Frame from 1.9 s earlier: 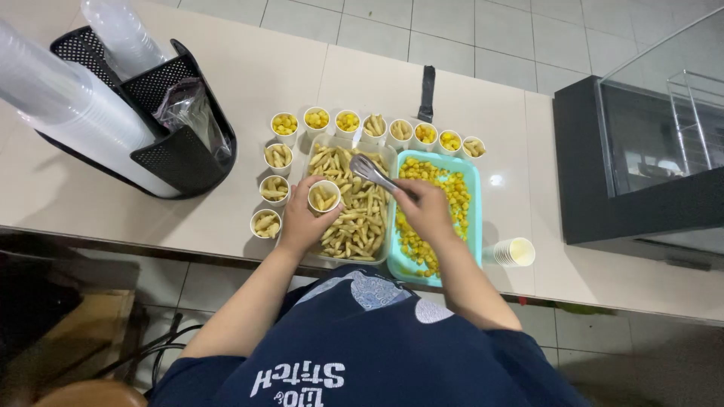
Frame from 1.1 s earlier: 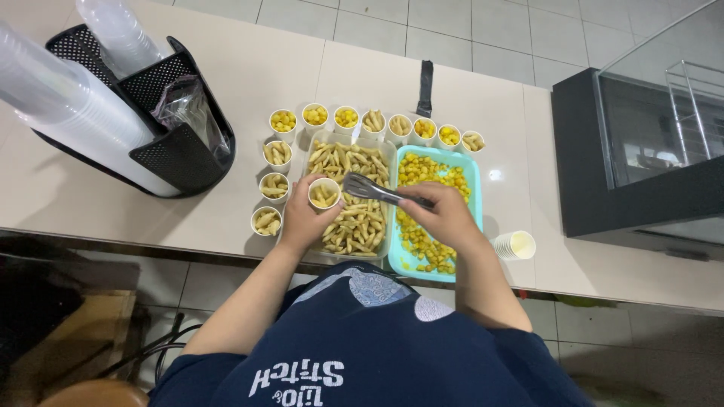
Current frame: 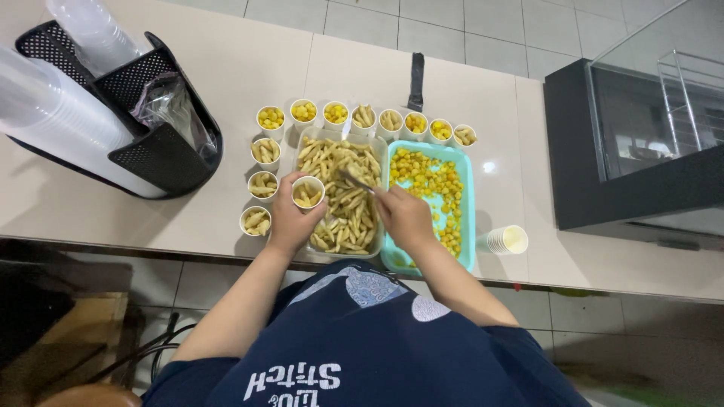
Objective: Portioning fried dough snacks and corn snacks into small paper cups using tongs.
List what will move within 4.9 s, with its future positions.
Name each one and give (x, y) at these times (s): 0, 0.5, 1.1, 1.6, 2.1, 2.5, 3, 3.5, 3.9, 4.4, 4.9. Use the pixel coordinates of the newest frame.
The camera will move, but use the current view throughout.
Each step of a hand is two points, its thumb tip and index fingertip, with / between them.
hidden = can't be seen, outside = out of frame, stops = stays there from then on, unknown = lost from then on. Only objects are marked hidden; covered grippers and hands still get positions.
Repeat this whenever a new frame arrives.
metal tongs: (364, 187) (370, 174) (366, 212) (378, 164) (372, 174) (332, 158) (358, 159) (355, 198) (380, 222) (342, 225) (363, 185)
right hand: (376, 200)/(374, 192) (376, 191)/(379, 185) (379, 222)/(379, 217) (386, 176)/(387, 165) (378, 184)/(377, 176) (348, 180)/(337, 160) (367, 169)/(366, 156) (371, 210)/(367, 194) (394, 228)/(387, 218) (350, 238)/(339, 225) (374, 204)/(371, 194)

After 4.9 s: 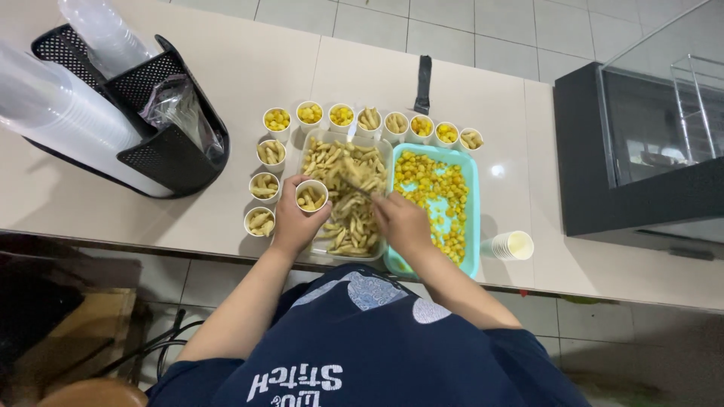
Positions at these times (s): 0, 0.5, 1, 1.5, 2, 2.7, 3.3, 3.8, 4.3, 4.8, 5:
metal tongs: (364, 189) (387, 159) (360, 206) (376, 204) (381, 246) (362, 236) (370, 197) (385, 158) (389, 185) (388, 177) (389, 176)
right hand: (375, 208)/(372, 198) (395, 171)/(396, 170) (371, 222)/(372, 217) (388, 220)/(391, 221) (396, 251)/(390, 245) (379, 245)/(375, 239) (386, 208)/(384, 203) (397, 170)/(397, 161) (399, 197)/(398, 188) (397, 192)/(399, 179) (399, 189)/(404, 184)

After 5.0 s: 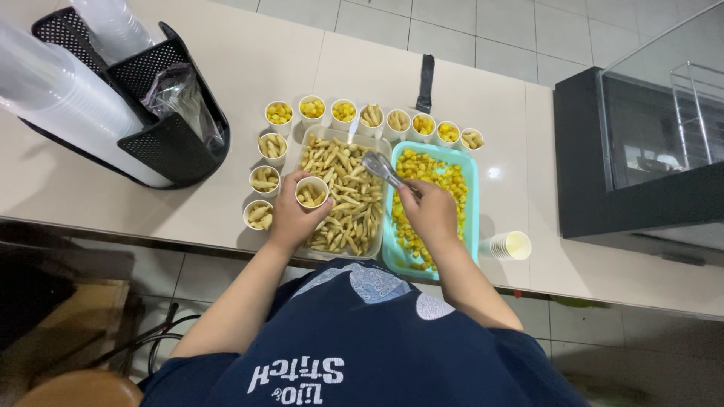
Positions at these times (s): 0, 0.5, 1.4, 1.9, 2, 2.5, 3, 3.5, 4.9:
metal tongs: (390, 175) (387, 168) (346, 197) (357, 195) (350, 200) (356, 202) (390, 213) (348, 237) (367, 203)
left hand: (330, 201)/(309, 176) (335, 207)/(319, 179) (336, 207)/(315, 174) (336, 206)/(317, 178) (337, 209)/(318, 177) (338, 212)/(323, 181) (330, 200)/(309, 177) stops
right hand: (401, 188)/(405, 184) (401, 181)/(404, 178) (363, 217)/(363, 202) (374, 210)/(375, 197) (366, 215)/(367, 201) (373, 215)/(374, 201) (409, 221)/(406, 211) (352, 246)/(349, 235) (380, 220)/(381, 216)

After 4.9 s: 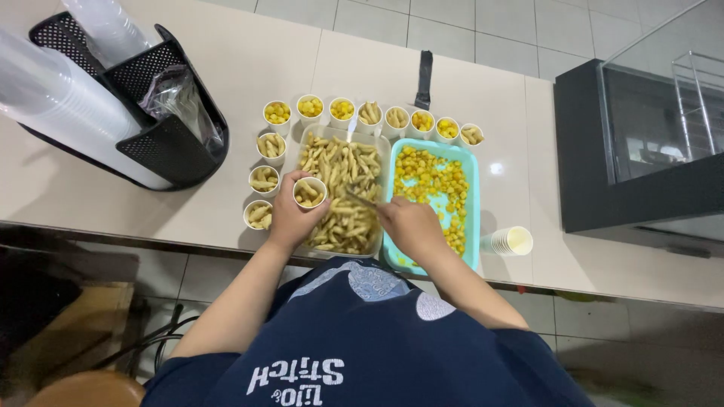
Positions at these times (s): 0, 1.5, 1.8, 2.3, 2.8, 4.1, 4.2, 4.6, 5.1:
metal tongs: (366, 201) (387, 167) (386, 163) (353, 179) (371, 169) (383, 185) (384, 185) (380, 184) (380, 177)
left hand: (328, 199)/(307, 177) (329, 200)/(307, 178) (329, 200)/(306, 176) (321, 193)/(295, 172) (320, 192)/(293, 171) (326, 198)/(304, 175) (327, 198)/(304, 175) (327, 198)/(304, 175) (331, 202)/(311, 177)
right hand: (380, 217)/(381, 214) (396, 180)/(398, 172) (394, 177)/(398, 169) (361, 191)/(366, 181) (379, 181)/(383, 174) (403, 194)/(403, 191) (402, 195)/(404, 190) (390, 197)/(394, 183) (395, 190)/(397, 180)

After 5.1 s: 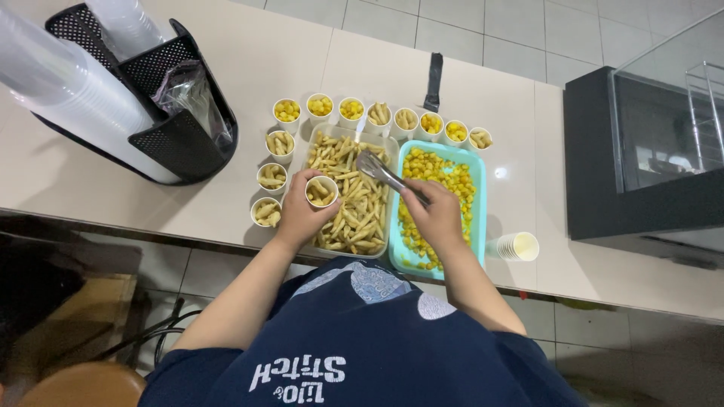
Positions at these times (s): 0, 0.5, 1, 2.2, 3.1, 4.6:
metal tongs: (389, 177) (355, 203) (382, 222) (397, 160) (388, 239) (394, 156)
right hand: (403, 192)/(406, 181) (371, 217)/(371, 200) (395, 229)/(390, 218) (405, 174)/(407, 169) (402, 243)/(395, 236) (401, 165)/(402, 160)

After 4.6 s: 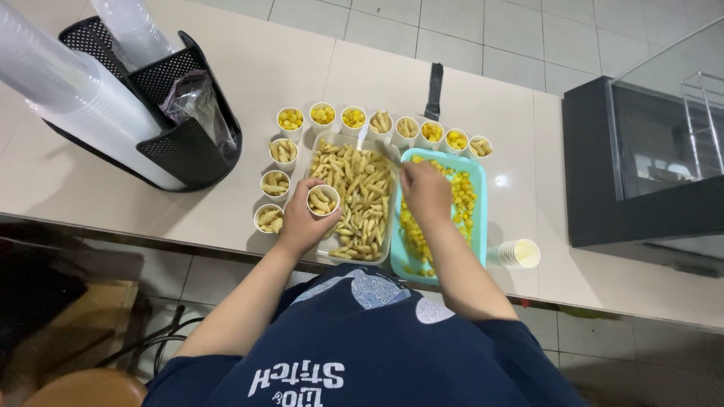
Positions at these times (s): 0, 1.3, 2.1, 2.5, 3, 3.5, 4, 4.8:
metal tongs: (395, 163) (379, 202) (354, 194) (373, 177) (361, 200) (364, 245) (366, 224) (388, 181)
right hand: (402, 172)/(403, 167) (391, 212)/(387, 203) (364, 203)/(367, 198) (391, 193)/(393, 184) (377, 215)/(377, 200) (378, 249)/(374, 240) (369, 237)/(366, 228) (394, 198)/(395, 195)

